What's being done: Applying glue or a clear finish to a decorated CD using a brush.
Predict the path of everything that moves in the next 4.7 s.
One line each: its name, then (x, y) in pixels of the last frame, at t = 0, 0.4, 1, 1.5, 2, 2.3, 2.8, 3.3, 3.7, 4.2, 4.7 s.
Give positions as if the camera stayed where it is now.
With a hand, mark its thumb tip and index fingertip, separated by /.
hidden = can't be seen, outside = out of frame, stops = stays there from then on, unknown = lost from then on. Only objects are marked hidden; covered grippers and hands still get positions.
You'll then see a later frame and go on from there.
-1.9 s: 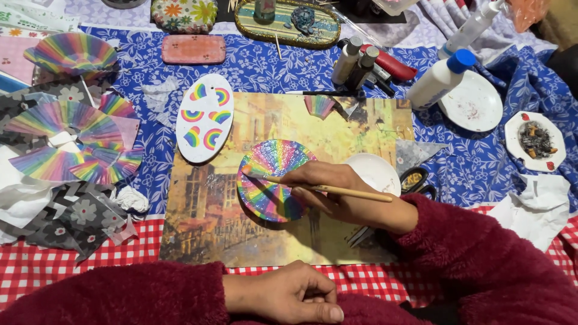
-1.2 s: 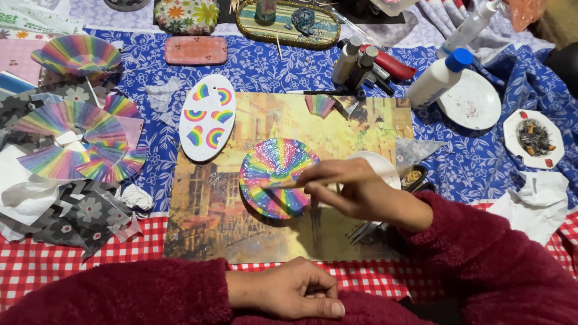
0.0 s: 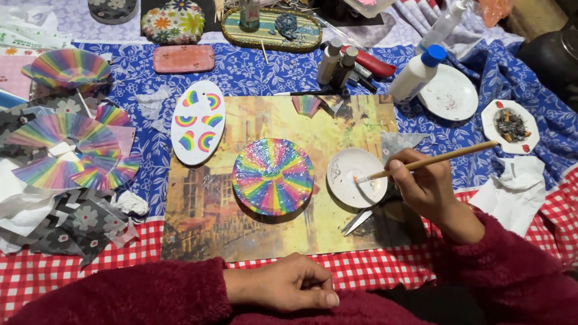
wooden-handled paintbrush: (426, 162) (432, 156) (430, 165) (429, 167) (442, 178) (440, 155) (323, 124) (301, 152) (291, 155) (295, 138) (311, 129)
left hand: (335, 304)/(323, 307) (335, 303)/(324, 308) (335, 303)/(322, 307) (335, 304)/(323, 307) (335, 304)/(323, 307) (336, 303)/(323, 308) (336, 303)/(318, 308) (336, 299)/(305, 295) (330, 305)/(309, 299) stops
right hand: (394, 162)/(390, 169) (410, 157)/(399, 169) (431, 160)/(420, 161) (428, 158)/(426, 169) (428, 179)/(424, 171) (439, 153)/(432, 154) (286, 139)/(287, 139) (268, 162)/(271, 162) (259, 165)/(262, 165) (266, 143)/(269, 142) (276, 142)/(280, 145)

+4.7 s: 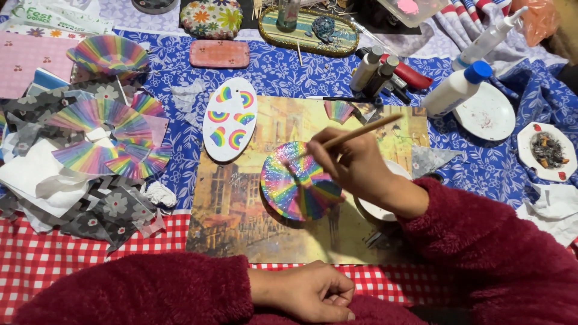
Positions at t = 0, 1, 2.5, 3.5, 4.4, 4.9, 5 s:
wooden-handled paintbrush: (347, 137) (348, 140) (332, 174) (335, 150) (323, 151) (321, 155) (330, 148)
right hand: (310, 147)/(313, 150) (319, 143)/(322, 143) (301, 192)/(298, 189) (310, 164)/(311, 167) (293, 166)/(293, 164) (291, 169)/(292, 165) (299, 161)/(299, 160)

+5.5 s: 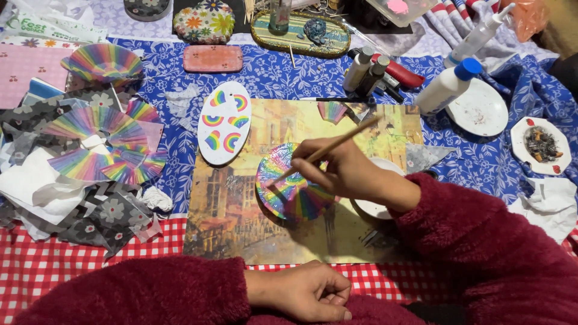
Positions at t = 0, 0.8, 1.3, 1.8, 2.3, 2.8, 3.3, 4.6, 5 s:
wooden-handled paintbrush: (325, 150) (350, 146) (340, 162) (332, 170) (368, 140) (374, 139) (375, 140) (356, 127) (363, 123)
right hand: (295, 167)/(296, 165) (321, 168)/(323, 172) (311, 182)/(314, 187) (303, 188)/(304, 190) (336, 160)/(339, 164) (343, 155)/(344, 155) (340, 159)/(346, 157) (338, 144)/(344, 143) (335, 146)/(339, 146)

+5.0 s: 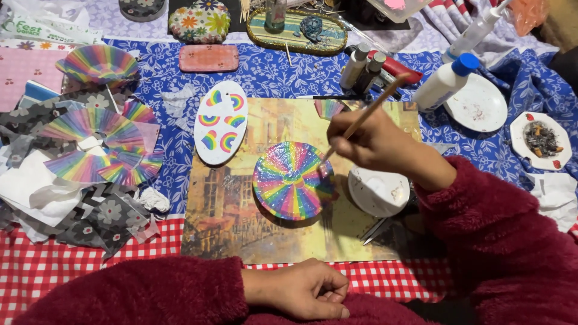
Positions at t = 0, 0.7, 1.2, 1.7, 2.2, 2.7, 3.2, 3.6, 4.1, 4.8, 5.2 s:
wooden-handled paintbrush: (361, 120) (356, 124) (354, 130) (345, 135) (337, 111) (333, 112) (317, 126) (338, 106) (355, 110) (368, 147) (385, 141)
right hand: (333, 144)/(337, 144) (324, 144)/(327, 143) (323, 154)/(326, 151) (319, 158)/(321, 156) (307, 130)/(309, 136) (301, 125)/(304, 128) (290, 148)/(293, 151) (306, 114)/(309, 117) (324, 120)/(328, 129) (333, 147)/(340, 152) (346, 146)/(353, 156)

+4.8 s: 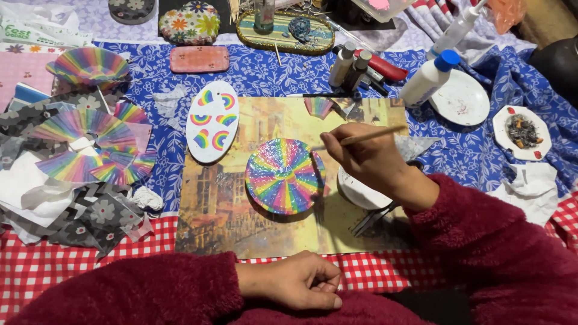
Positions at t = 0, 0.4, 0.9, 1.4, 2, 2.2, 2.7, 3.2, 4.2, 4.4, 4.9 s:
wooden-handled paintbrush: (358, 139) (373, 133) (353, 165) (326, 166) (363, 149) (351, 162) (343, 161) (363, 147) (360, 114) (362, 106) (358, 96)
right hand: (324, 140)/(331, 144) (336, 138)/(343, 149) (321, 173)/(333, 187) (290, 186)/(299, 194) (322, 173)/(327, 182) (317, 180)/(324, 189) (317, 179)/(325, 195) (334, 162)/(342, 176) (329, 131)/(332, 136) (329, 119)/(331, 121) (327, 105)/(327, 112)

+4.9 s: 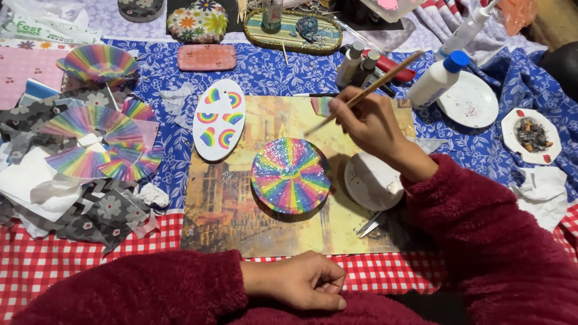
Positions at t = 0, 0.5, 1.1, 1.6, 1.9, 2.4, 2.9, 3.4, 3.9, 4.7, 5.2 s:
wooden-handled paintbrush: (363, 94) (364, 89) (363, 95) (376, 99) (391, 124) (412, 136) (419, 148) (416, 163) (413, 166) (406, 183) (416, 161)
right hand: (332, 103)/(332, 111) (337, 89)/(339, 110) (337, 96)/(339, 116) (352, 97)/(355, 120) (367, 121)/(363, 137) (387, 132)/(379, 138) (386, 147)/(380, 157) (380, 156)/(374, 166) (378, 163)/(374, 177) (371, 180)/(367, 194) (381, 154)/(374, 164)

